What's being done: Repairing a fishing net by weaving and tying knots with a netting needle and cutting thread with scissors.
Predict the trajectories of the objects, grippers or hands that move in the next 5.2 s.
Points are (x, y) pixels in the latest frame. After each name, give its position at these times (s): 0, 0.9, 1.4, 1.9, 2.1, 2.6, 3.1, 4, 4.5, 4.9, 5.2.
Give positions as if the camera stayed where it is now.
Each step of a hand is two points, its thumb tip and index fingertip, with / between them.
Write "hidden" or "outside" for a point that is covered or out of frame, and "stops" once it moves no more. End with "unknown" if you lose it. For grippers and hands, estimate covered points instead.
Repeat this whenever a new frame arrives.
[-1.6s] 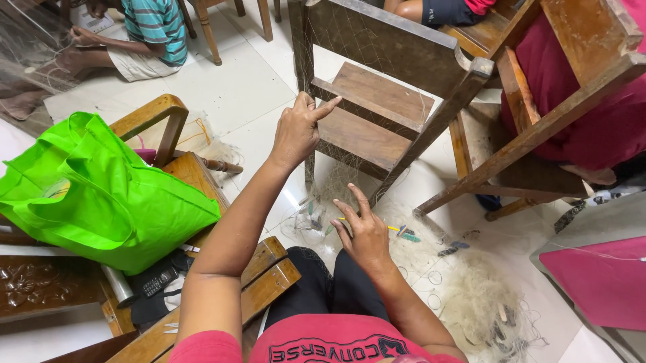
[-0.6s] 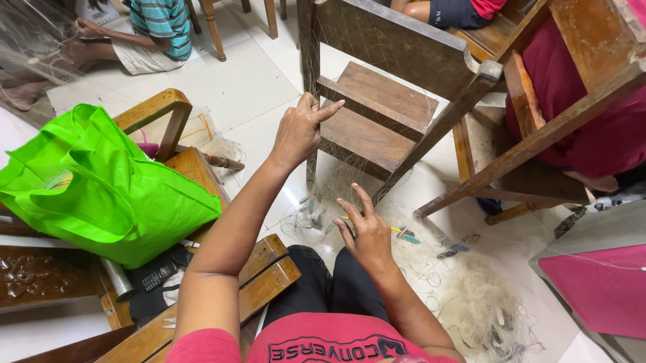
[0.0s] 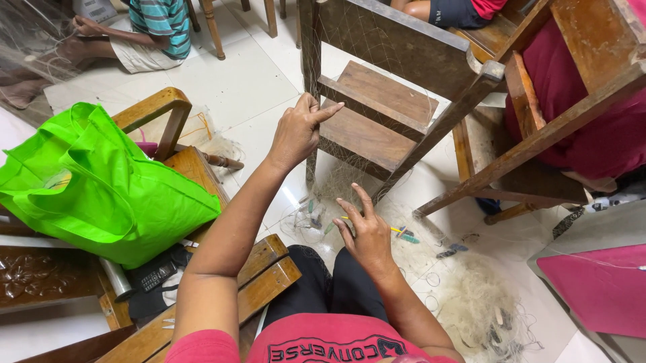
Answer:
left hand: (316, 119)/(341, 106) (313, 108)/(330, 98) (345, 72)/(346, 69) (340, 74)/(352, 76) (348, 79)/(349, 78) (347, 86)/(345, 86) (343, 84)/(341, 85) (348, 80)/(345, 78) (348, 74)/(342, 73) (349, 79)/(345, 80) (349, 82)/(345, 84)

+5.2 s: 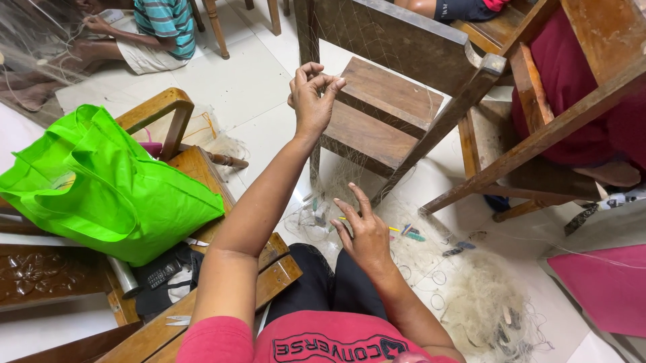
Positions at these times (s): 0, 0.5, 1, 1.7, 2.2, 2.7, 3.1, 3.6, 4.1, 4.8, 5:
yellow netting needle: (391, 228) (390, 228) (389, 227) (390, 228) (390, 228) (389, 228) (389, 228) (391, 228) (391, 228) (373, 224) (372, 223)
left hand: (345, 80)/(342, 82) (343, 80)/(340, 81) (341, 78)/(340, 78) (342, 78)/(341, 78) (340, 78)/(338, 79) (339, 79)/(337, 80) (339, 79)/(337, 80) (341, 82)/(337, 80) (344, 89)/(341, 87) (304, 196)/(300, 189) (235, 259)/(212, 239)

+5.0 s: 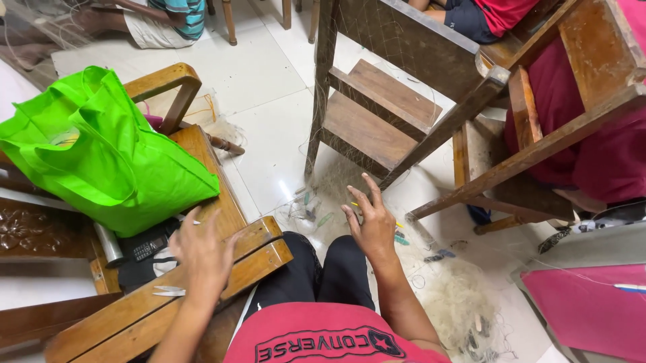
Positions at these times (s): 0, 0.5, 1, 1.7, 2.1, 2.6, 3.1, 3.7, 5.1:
black-handled scissors: (177, 291) (177, 291) (194, 305) (336, 246) (327, 226) (375, 240) (387, 230) (388, 211) (363, 115)
yellow netting needle: (376, 214) (377, 219) (365, 216) (359, 216) (359, 218) (370, 209) (379, 221) (390, 209) (393, 150)
translucent fishing net: (353, 129) (353, 129) (353, 129) (353, 129) (353, 129) (353, 129) (367, 134) (368, 130) (365, 121)
left hand: (237, 235)/(217, 212) (217, 295)/(195, 276) (215, 282)/(193, 283) (337, 209)/(333, 208) (342, 197)/(342, 206) (372, 191)/(385, 192) (374, 132)/(367, 105) (369, 133)/(366, 102) (370, 147)/(374, 108)
right hand: (344, 207)/(349, 190) (344, 211)/(349, 196) (349, 215)/(351, 200) (346, 217)/(344, 201) (342, 219)/(348, 204) (343, 220)/(348, 205) (353, 229)/(358, 222) (361, 215)/(371, 212) (371, 150)/(373, 162)

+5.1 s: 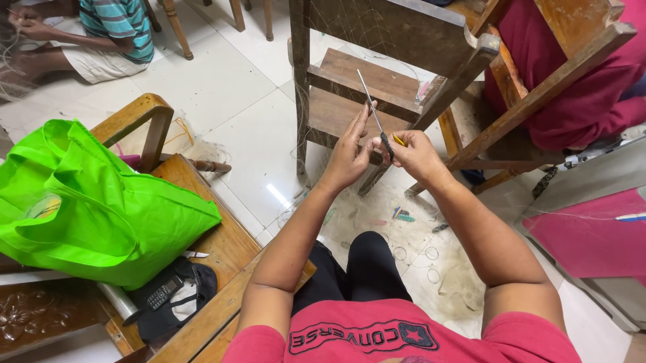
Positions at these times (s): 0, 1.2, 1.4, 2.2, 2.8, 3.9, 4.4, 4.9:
black-handled scissors: (376, 118) (380, 112) (383, 105) (379, 99) (390, 91) (375, 81) (379, 77) (382, 83)
yellow netting needle: (399, 140) (406, 133) (408, 122) (407, 114) (460, 102) (453, 81) (462, 79) (474, 76)
translucent fishing net: (353, 113) (354, 108) (354, 106) (351, 107) (353, 99) (347, 97) stops
left hand: (373, 142)/(370, 101) (373, 139)/(368, 100) (376, 139)/(371, 99) (373, 138)/(370, 98) (370, 118)/(376, 95) stops
right hand: (377, 145)/(382, 157) (383, 136)/(393, 148) (382, 125)/(395, 140) (381, 121)/(392, 132) (409, 111)/(418, 104) (395, 102)/(415, 85) (401, 103)/(419, 81) (407, 103)/(421, 84)

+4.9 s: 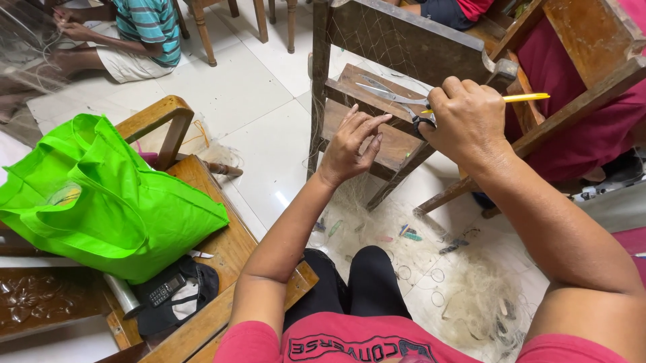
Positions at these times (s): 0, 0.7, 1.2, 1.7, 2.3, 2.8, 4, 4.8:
black-handled scissors: (402, 101) (394, 97) (390, 95) (418, 103) (327, 282) hidden (243, 334) (243, 334)
yellow netting needle: (495, 100) (492, 92) (490, 90) (488, 105) (365, 264) (295, 267) (419, 121) (496, 119)
translucent fishing net: (365, 111) (365, 111) (365, 110) (365, 111) (369, 133) (375, 134) (387, 134) (389, 139)
left hand: (384, 134)/(392, 116) (384, 135)/(393, 117) (384, 134)/(392, 117) (381, 135)/(391, 116) (370, 147)/(385, 130) (373, 149)/(387, 131) (379, 140)/(389, 122) (382, 143)/(380, 142)
right hand: (425, 122)/(441, 104) (417, 113)/(433, 103) (419, 106)/(430, 99) (426, 110)/(442, 104) (341, 286)/(342, 277) (274, 306)/(274, 291) (460, 78)/(424, 91) (517, 98)/(497, 107)

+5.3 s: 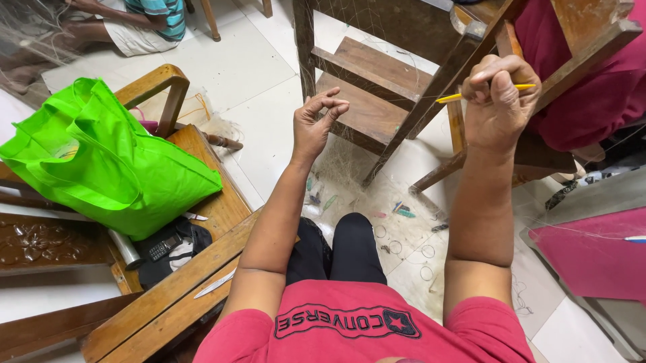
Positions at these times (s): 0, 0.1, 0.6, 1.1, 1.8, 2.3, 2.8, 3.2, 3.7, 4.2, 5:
yellow netting needle: (485, 93) (488, 96) (517, 101) (513, 103) (382, 115) (381, 70) (369, 72) (369, 75) (383, 70) (369, 69) (376, 51)
translucent fishing net: (355, 106) (355, 106) (354, 107) (354, 107) (351, 111) (351, 97) (347, 86) (349, 79) (353, 80) (348, 80) (346, 84)
left hand: (346, 107)/(345, 108) (345, 107)/(344, 107) (344, 108)/(342, 107) (344, 108)/(343, 109) (350, 112)/(349, 110) (349, 112)/(347, 110) (335, 82)/(337, 62) (351, 57)/(349, 53) (340, 57)/(343, 58) (341, 69)/(344, 63) (334, 67)/(337, 67)
right hand: (500, 76)/(480, 82) (502, 79)/(483, 86) (539, 83)/(515, 90) (505, 75)/(490, 84) (353, 114)/(353, 108) (357, 62)/(355, 61) (354, 64)/(355, 60) (357, 67)/(359, 63) (364, 57)/(363, 59) (348, 66)/(347, 63) (387, 75)/(373, 42)

